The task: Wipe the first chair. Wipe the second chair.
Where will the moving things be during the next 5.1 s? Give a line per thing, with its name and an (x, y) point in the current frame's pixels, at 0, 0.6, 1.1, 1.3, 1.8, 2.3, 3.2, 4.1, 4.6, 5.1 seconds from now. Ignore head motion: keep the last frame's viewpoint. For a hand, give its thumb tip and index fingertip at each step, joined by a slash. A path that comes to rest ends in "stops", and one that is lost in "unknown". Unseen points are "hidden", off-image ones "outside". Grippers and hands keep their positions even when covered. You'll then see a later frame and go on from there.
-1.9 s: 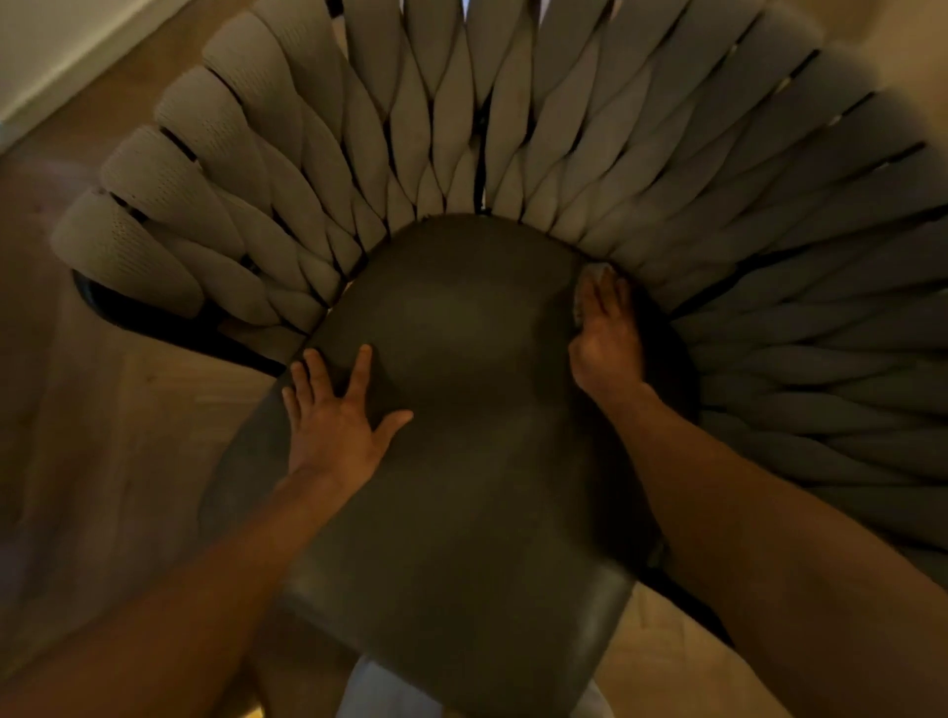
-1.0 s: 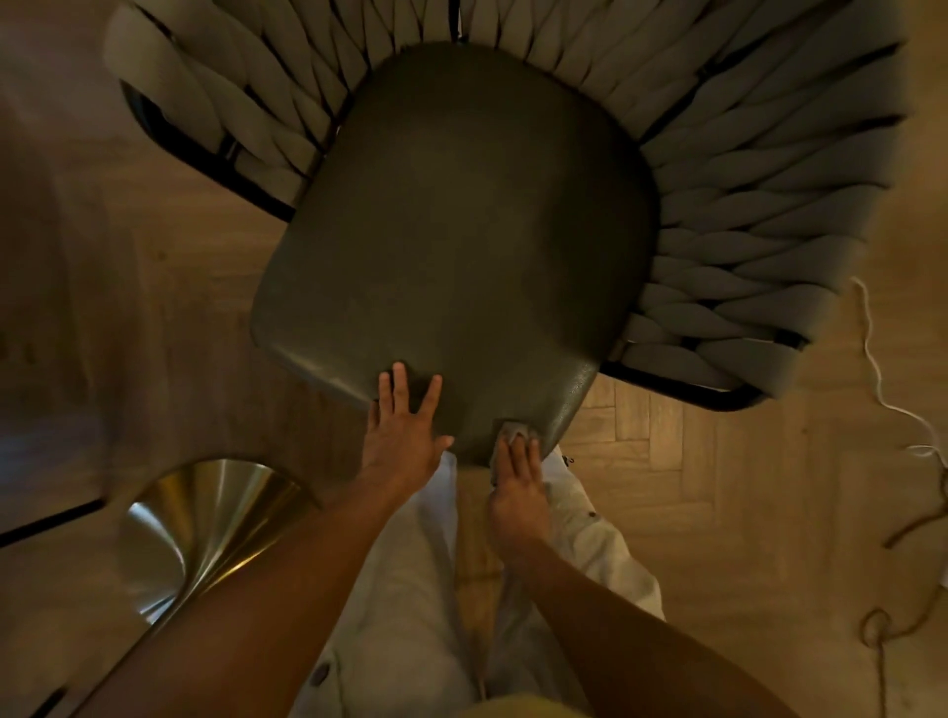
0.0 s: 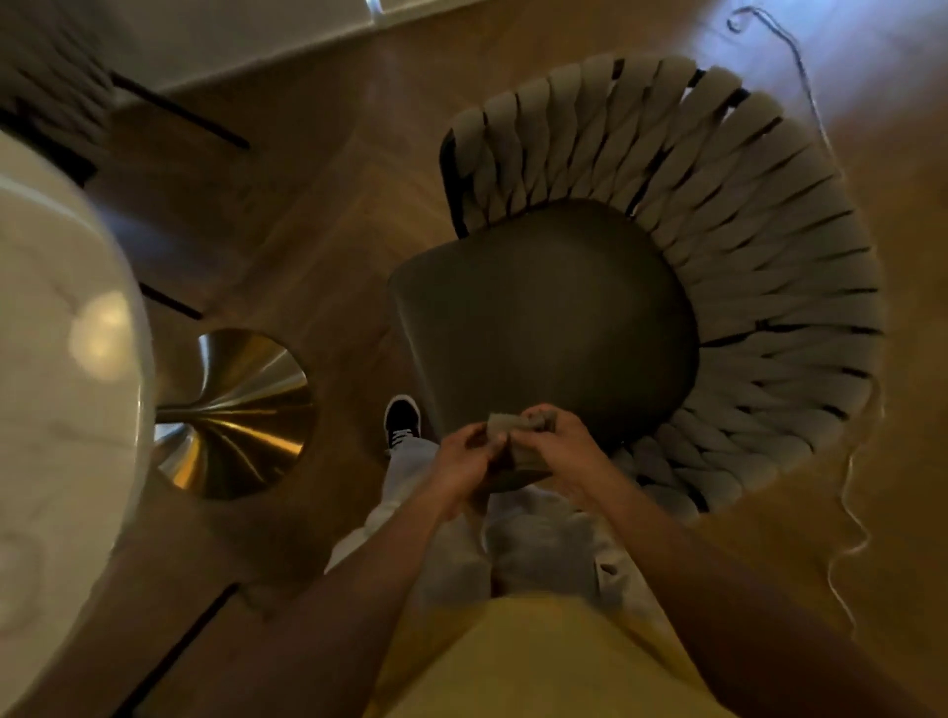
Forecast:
small grey-brown cleaning cloth: (514, 441) (469, 273) (443, 479) (432, 564) outside outside outside outside outside outside
left hand: (503, 438)/(502, 429) (497, 466)/(457, 446) (446, 540)/(443, 526) (426, 629)/(420, 614) outside outside outside outside outside outside
right hand: (504, 431)/(512, 421) (469, 292)/(456, 274) (459, 501)/(434, 495) (420, 554)/(410, 546) outside outside outside outside outside outside

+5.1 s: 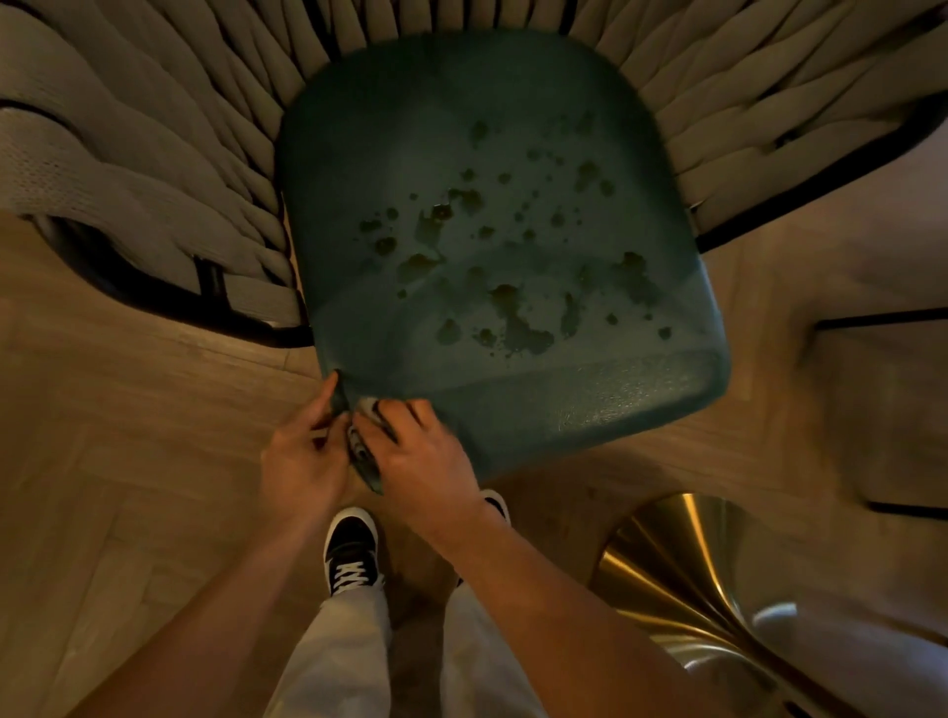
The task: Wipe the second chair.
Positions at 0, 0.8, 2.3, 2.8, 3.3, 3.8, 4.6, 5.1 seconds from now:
small grey-brown cleaning cloth: (369, 429) (709, 333) (722, 297) (455, 358) (344, 384) (654, 295) (430, 344) (375, 346)
left hand: (350, 415)/(335, 368) (399, 432)/(330, 366) (391, 408)/(324, 357) (371, 420)/(323, 376) (354, 424)/(339, 386) (398, 396)/(333, 351) (379, 407)/(328, 357) (375, 408)/(341, 362)
right hand: (377, 455)/(363, 414) (712, 339)/(709, 336) (724, 307)/(720, 291) (457, 388)/(453, 344) (360, 406)/(343, 366) (664, 315)/(658, 283) (442, 372)/(427, 332) (398, 374)/(374, 336)

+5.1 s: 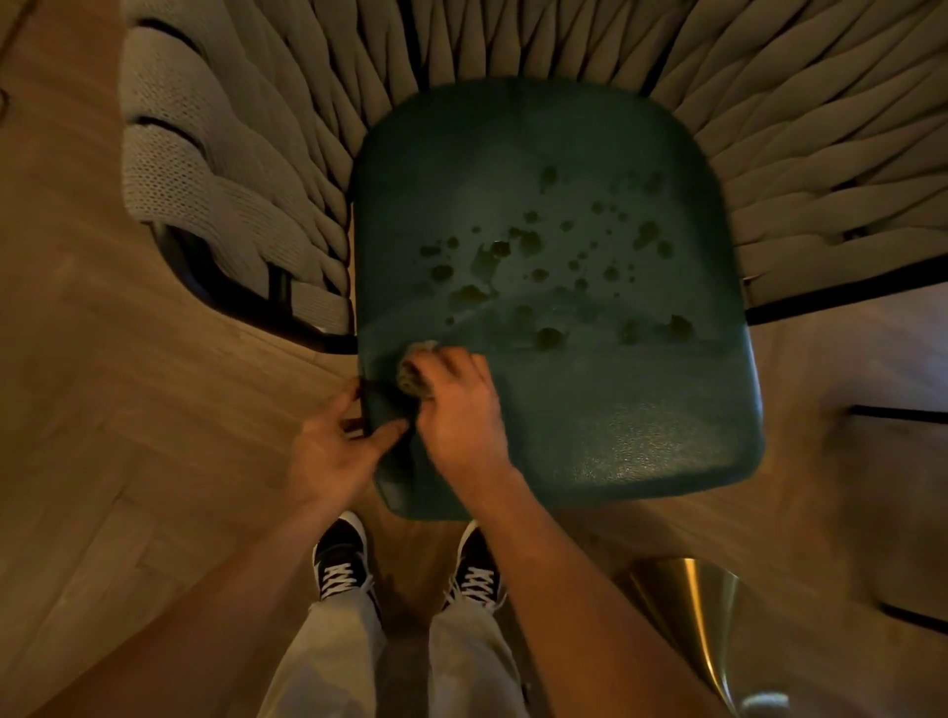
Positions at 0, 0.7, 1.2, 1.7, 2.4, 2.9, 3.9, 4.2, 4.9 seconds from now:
small grey-brown cleaning cloth: (416, 369) (756, 338) (570, 350) (366, 371) (745, 323) (633, 325) (611, 304) (748, 290) (427, 322)
left hand: (405, 428)/(379, 376) (442, 421)/(357, 348) (381, 388)/(360, 349) (366, 401)/(377, 386) (409, 381)/(367, 336) (410, 376)/(372, 331) (422, 361)/(362, 310) (425, 362)/(357, 313) (363, 364)/(358, 334)
right hand: (434, 400)/(417, 359) (754, 347)/(759, 327) (565, 375)/(570, 336) (374, 385)/(368, 353) (737, 333)/(744, 307) (624, 344)/(636, 308) (610, 327)/(612, 294) (737, 301)/(735, 284) (432, 353)/(422, 310)

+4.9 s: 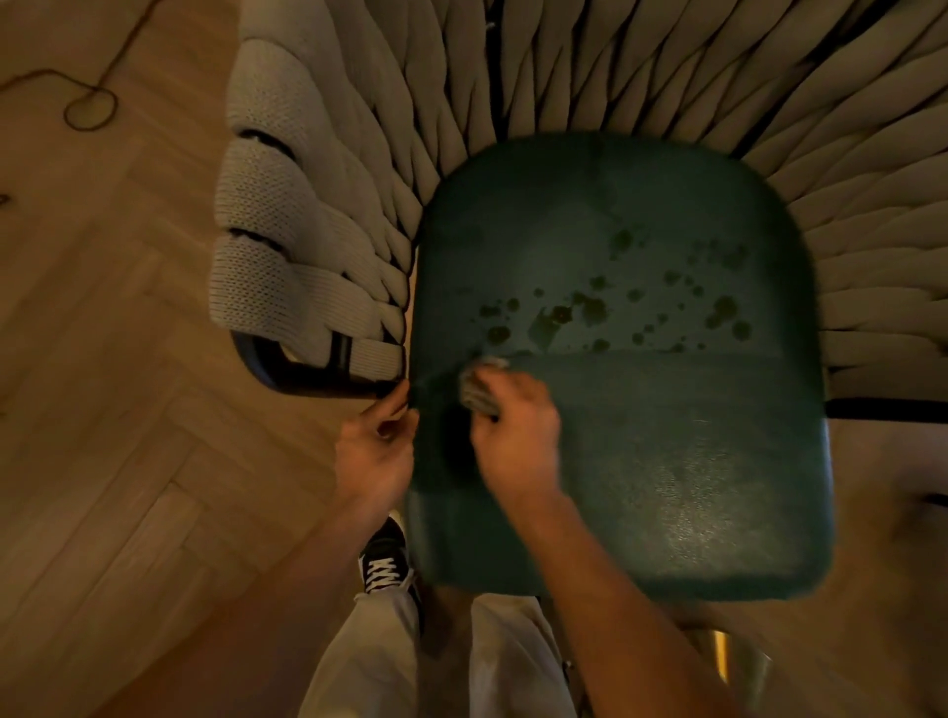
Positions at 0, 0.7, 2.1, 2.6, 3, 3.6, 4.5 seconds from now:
small grey-brown cleaning cloth: (480, 385) (650, 356) (396, 363) (675, 325) (832, 332) (518, 326) (735, 300)
left hand: (411, 416)/(409, 383) (476, 400)/(413, 344) (417, 427)/(416, 410) (493, 389)/(429, 315) (491, 388)/(428, 315) (468, 389)/(415, 335) (487, 338)/(444, 288)
right hand: (481, 418)/(475, 372) (645, 375)/(647, 343) (409, 373)/(392, 338) (674, 352)/(670, 316) (820, 349)/(821, 328) (521, 356)/(513, 312) (738, 326)/(734, 292)

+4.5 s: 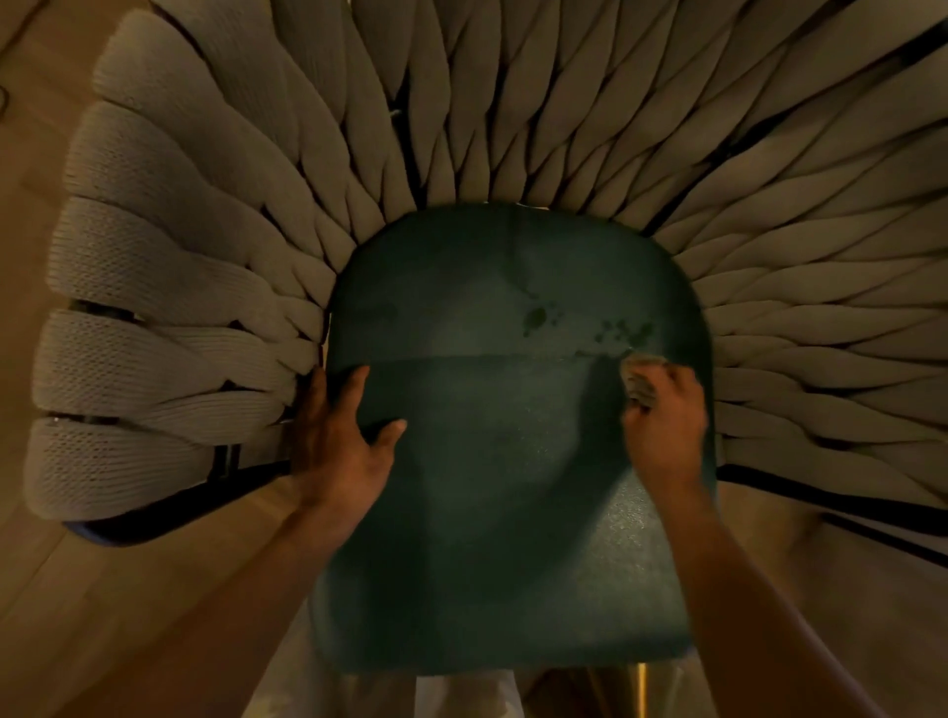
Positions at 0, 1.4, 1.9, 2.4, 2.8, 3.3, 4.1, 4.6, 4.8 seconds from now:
small grey-brown cleaning cloth: (638, 379) (486, 345) (675, 348) (642, 336) (343, 341) (497, 314) (588, 305) (341, 295) (439, 287)
left hand: (397, 417)/(355, 363) (386, 398)/(364, 355) (385, 389)/(365, 351) (376, 390)/(326, 353) (343, 390)/(329, 366) (408, 394)/(366, 330) (438, 407)/(374, 326) (417, 397)/(361, 335) (436, 399)/(374, 323)
right hand: (640, 404)/(638, 371) (492, 377)/(482, 332) (674, 372)/(682, 338) (641, 356)/(644, 320) (359, 364)/(339, 325) (507, 352)/(493, 306) (593, 325)/(591, 288) (355, 318)/(334, 280) (450, 312)/(432, 272)

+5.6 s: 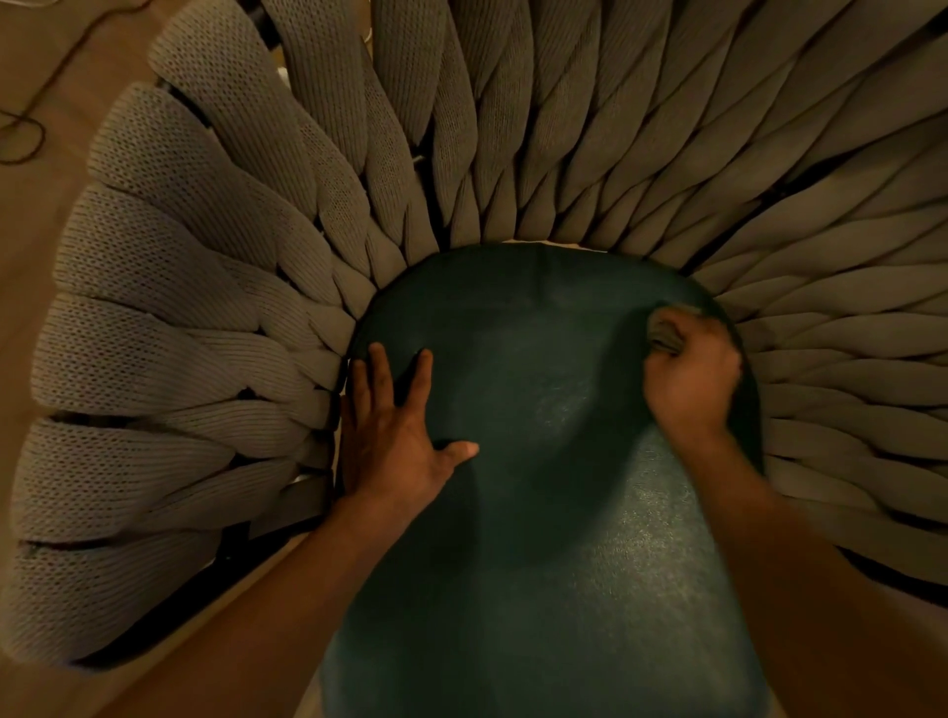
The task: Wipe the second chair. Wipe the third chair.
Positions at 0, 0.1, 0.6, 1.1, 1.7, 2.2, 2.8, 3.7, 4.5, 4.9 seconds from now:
small grey-brown cleaning cloth: (667, 330) (606, 323) (407, 304) (685, 292) (478, 392) (714, 390) (432, 678) hidden hidden hidden
left hand: (476, 438)/(420, 340) (476, 438)/(420, 342) (474, 440)/(423, 348) (476, 438)/(422, 341) (475, 437)/(424, 345) (470, 486)/(440, 405) outside/(415, 698) unknown
right hand: (667, 352)/(664, 312) (609, 348)/(605, 305) (422, 327)/(403, 288) (683, 313)/(686, 275) (493, 439)/(477, 379) (715, 416)/(717, 381) outside/(423, 653) unknown

